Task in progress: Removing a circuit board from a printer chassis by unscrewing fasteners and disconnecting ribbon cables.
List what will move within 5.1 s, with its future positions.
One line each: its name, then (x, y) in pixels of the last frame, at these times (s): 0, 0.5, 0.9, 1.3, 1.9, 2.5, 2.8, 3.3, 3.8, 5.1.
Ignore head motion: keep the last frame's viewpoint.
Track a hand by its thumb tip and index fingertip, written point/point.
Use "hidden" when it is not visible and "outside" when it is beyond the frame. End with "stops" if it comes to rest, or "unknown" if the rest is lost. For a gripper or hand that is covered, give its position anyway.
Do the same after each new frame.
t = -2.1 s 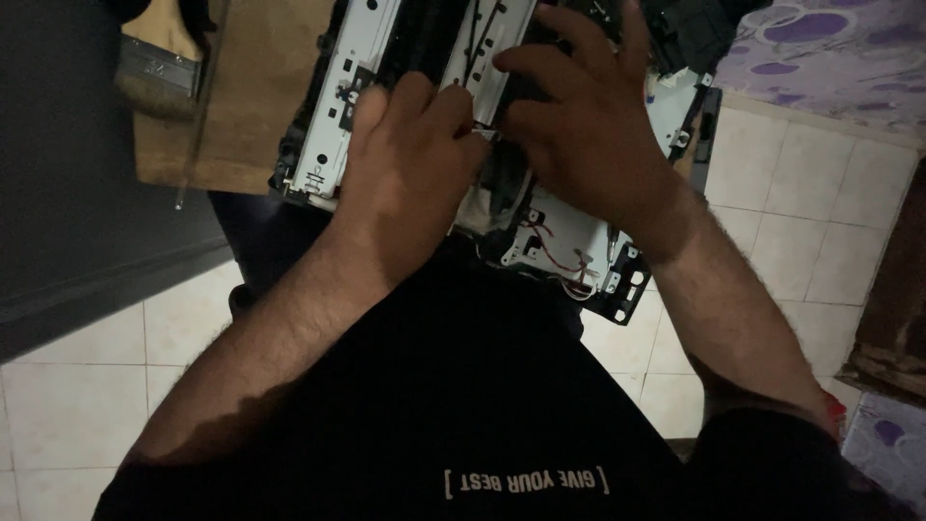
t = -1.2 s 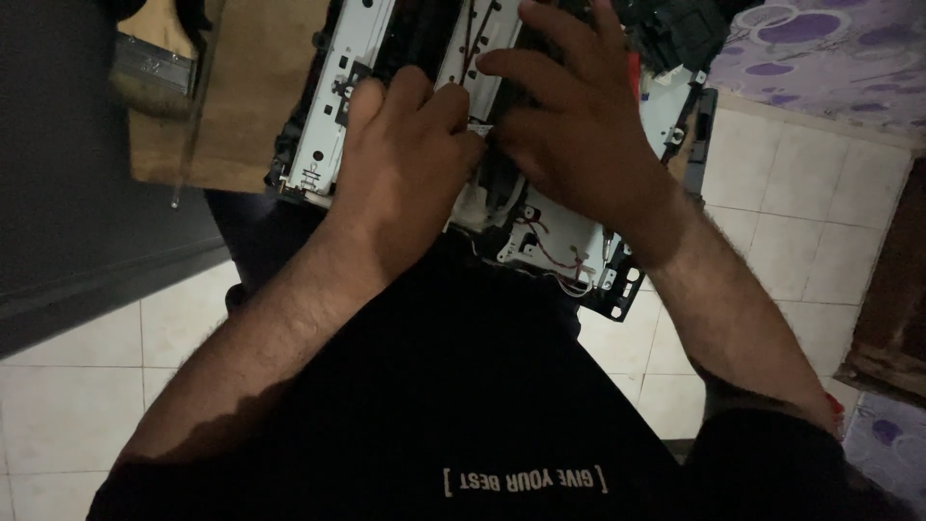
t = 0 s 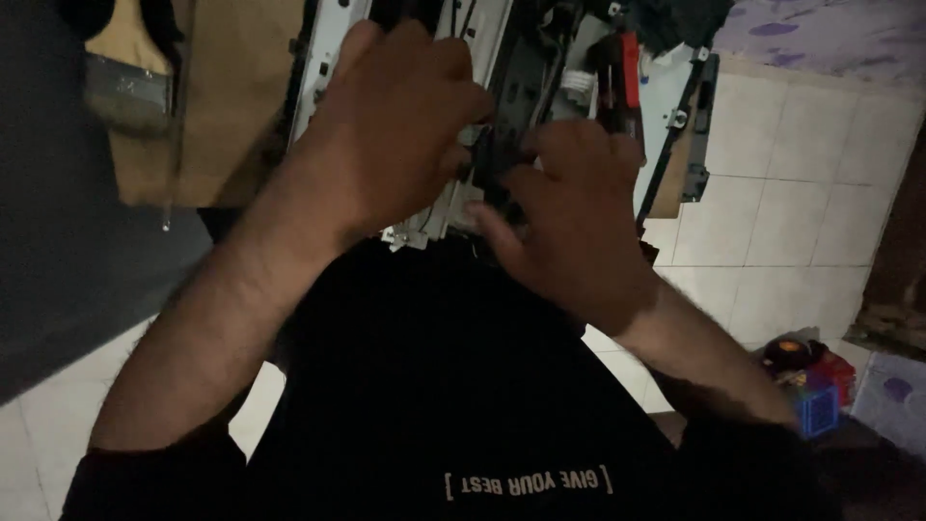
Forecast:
left hand: (451, 146)/(477, 118) (460, 160)/(470, 129) (447, 152)/(467, 134) (458, 131)/(471, 127) (437, 135)/(475, 122) (447, 145)/(464, 119) (439, 148)/(460, 120) (449, 151)/(472, 110) (456, 151)/(473, 118) (464, 151)/(483, 112)
right hand: (467, 216)/(505, 184) (484, 196)/(487, 184) (491, 180)/(504, 156) (487, 181)/(479, 171) (504, 123)/(497, 107) (503, 106)/(509, 121) (499, 106)/(505, 116) (483, 90)/(511, 124) (489, 149)/(500, 109) (488, 181)/(488, 172)

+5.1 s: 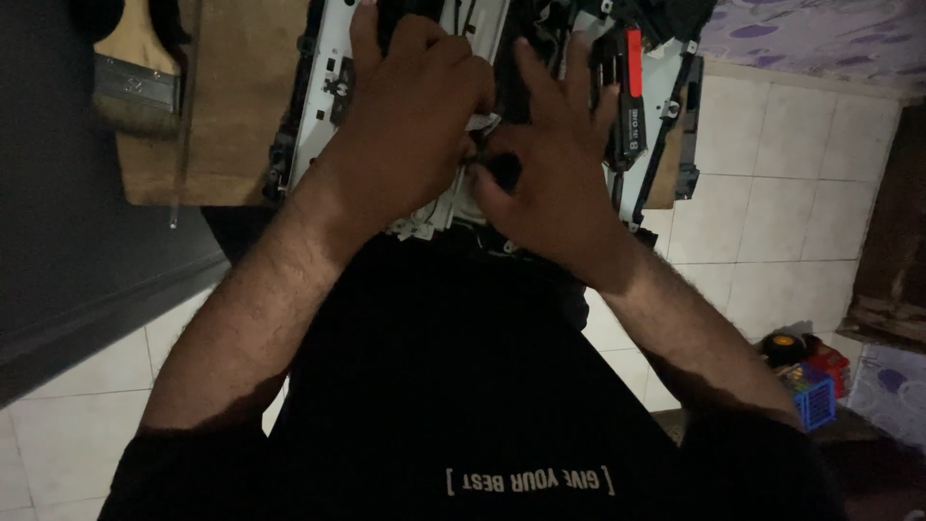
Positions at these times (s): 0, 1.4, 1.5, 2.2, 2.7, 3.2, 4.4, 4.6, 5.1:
black and red multi-bit screwdriver: (622, 97) (622, 97) (622, 97) (622, 97) (622, 97) (622, 97) (622, 97) (636, 94) (679, 100)
left hand: (463, 147)/(482, 108) (449, 145)/(464, 103) (445, 141)/(459, 108) (444, 145)/(449, 64) (412, 94)/(398, 30) (367, 224)/(401, 197) (402, 231)/(392, 225) (389, 218)/(402, 218) (379, 217)/(399, 213)
right hand: (488, 175)/(487, 166) (533, 127)/(550, 128) (550, 117)/(569, 110) (660, 101)/(673, 92) (651, 126)/(678, 104) (601, 150)/(662, 95) (586, 153)/(645, 87) (616, 140)/(630, 94) (716, 135)/(676, 98)

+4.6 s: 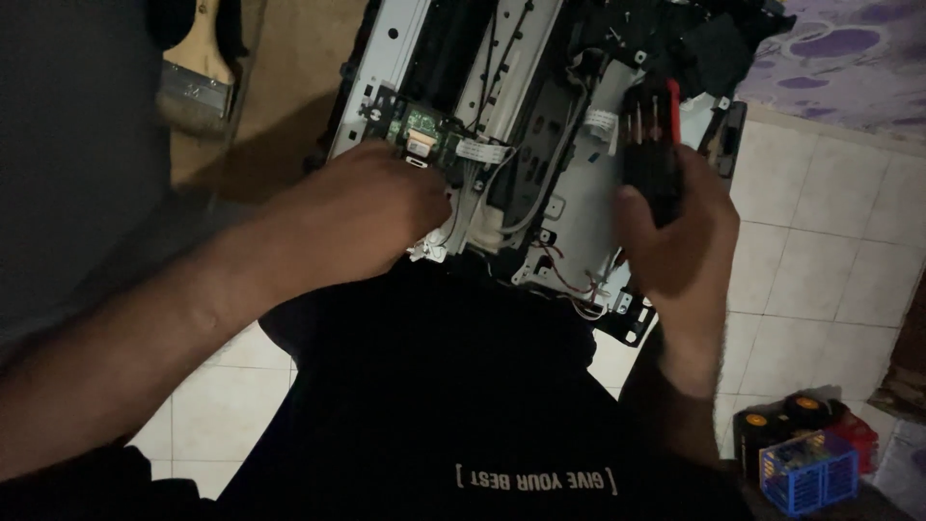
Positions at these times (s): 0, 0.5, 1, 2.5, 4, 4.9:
black and red multi-bit screwdriver: (654, 148) (698, 159) (793, 179) (733, 83) (609, 297) (497, 314)
left hand: (400, 240)/(413, 241) (391, 238)/(410, 236) (504, 191)/(516, 133) (469, 158)/(536, 118) (467, 165)/(478, 145) (470, 160)/(470, 155)
right hand: (629, 190)/(648, 147) (728, 198)/(694, 156) (729, 224)/(766, 148) (596, 130)/(698, 58) (525, 235)/(539, 244) (488, 225)/(479, 190)

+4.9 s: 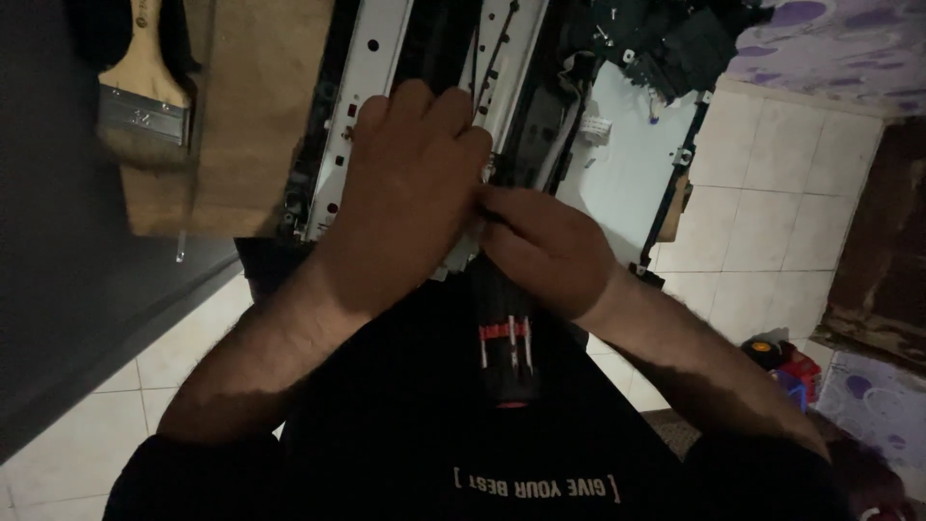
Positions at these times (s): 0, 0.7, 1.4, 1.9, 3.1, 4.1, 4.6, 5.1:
black and red multi-bit screwdriver: (503, 324) (496, 316) (504, 307) (571, 322) (781, 203) hidden hidden hidden
left hand: (466, 173)/(467, 169) (460, 165)/(469, 153) (475, 151)/(478, 159) (486, 155)/(503, 139) (760, 309)/(748, 180) (556, 353)/(564, 317) (525, 459)/(532, 431) outside/(647, 516)
right hand: (488, 237)/(475, 200) (486, 227)/(464, 210) (501, 217)/(475, 183) (518, 239)/(515, 234) (631, 278)/(624, 273) (305, 317)/(274, 299) (308, 360)/(293, 346) (302, 371)/(279, 351)

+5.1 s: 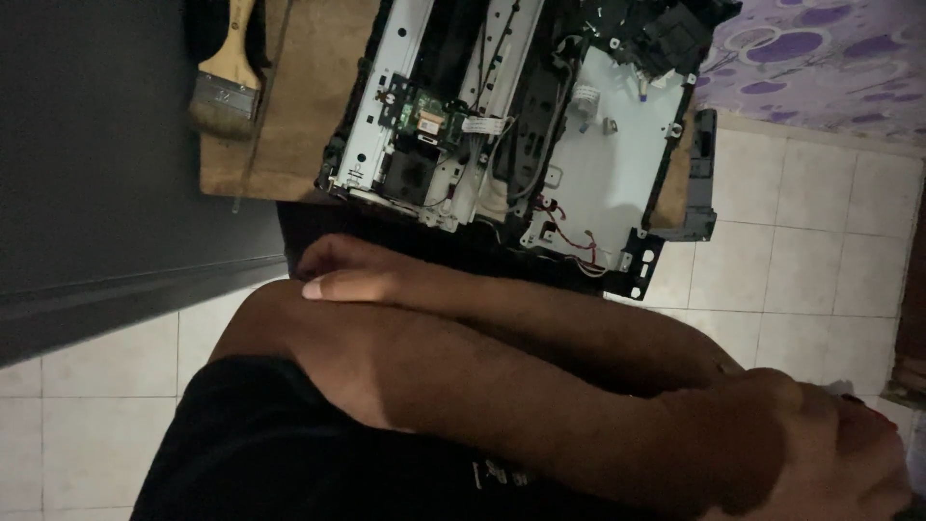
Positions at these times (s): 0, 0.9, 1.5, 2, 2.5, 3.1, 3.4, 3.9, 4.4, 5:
black and red multi-bit screwdriver: hidden outside (631, 104) (740, 31) (712, 83) (642, 201) (623, 171) (599, 171) stops
left hand: outside (588, 65)/outside (578, 140)/(615, 72) (441, 118)/(454, 53) (393, 142)/(392, 105) (401, 151)/(404, 104) (401, 146)/(407, 103) (391, 146)/(396, 101) (397, 141)/(400, 95) (394, 145)/(396, 110)
right hand: (313, 283)/(297, 274) (491, 143)/(507, 131) (505, 112)/(513, 105) (573, 81)/(577, 68) (731, 195)/(703, 109) (650, 256)/(649, 239) (619, 233)/(643, 192) (601, 262)/(649, 207) (492, 196)/(505, 145) (428, 174)/(432, 127)

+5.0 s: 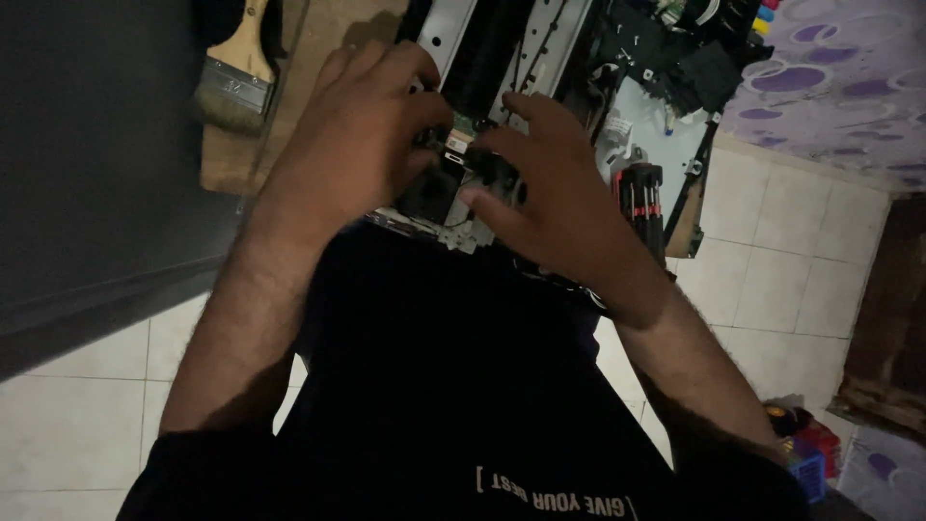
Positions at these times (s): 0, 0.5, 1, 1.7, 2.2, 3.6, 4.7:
black and red multi-bit screwdriver: (639, 207) (639, 207) (639, 207) (639, 207) (639, 207) (674, 238) (566, 243)
left hand: (430, 157)/(439, 122) (434, 156)/(442, 124) (432, 152)/(441, 122) (438, 154)/(442, 130) (435, 135)/(443, 94) (537, 254)/(503, 276) (440, 192)/(451, 155)
right hand: (468, 193)/(473, 143) (466, 190)/(472, 146) (469, 189)/(471, 146) (469, 187)/(471, 149) (633, 239)/(703, 172) (779, 295)/(732, 181) (538, 259)/(520, 194)

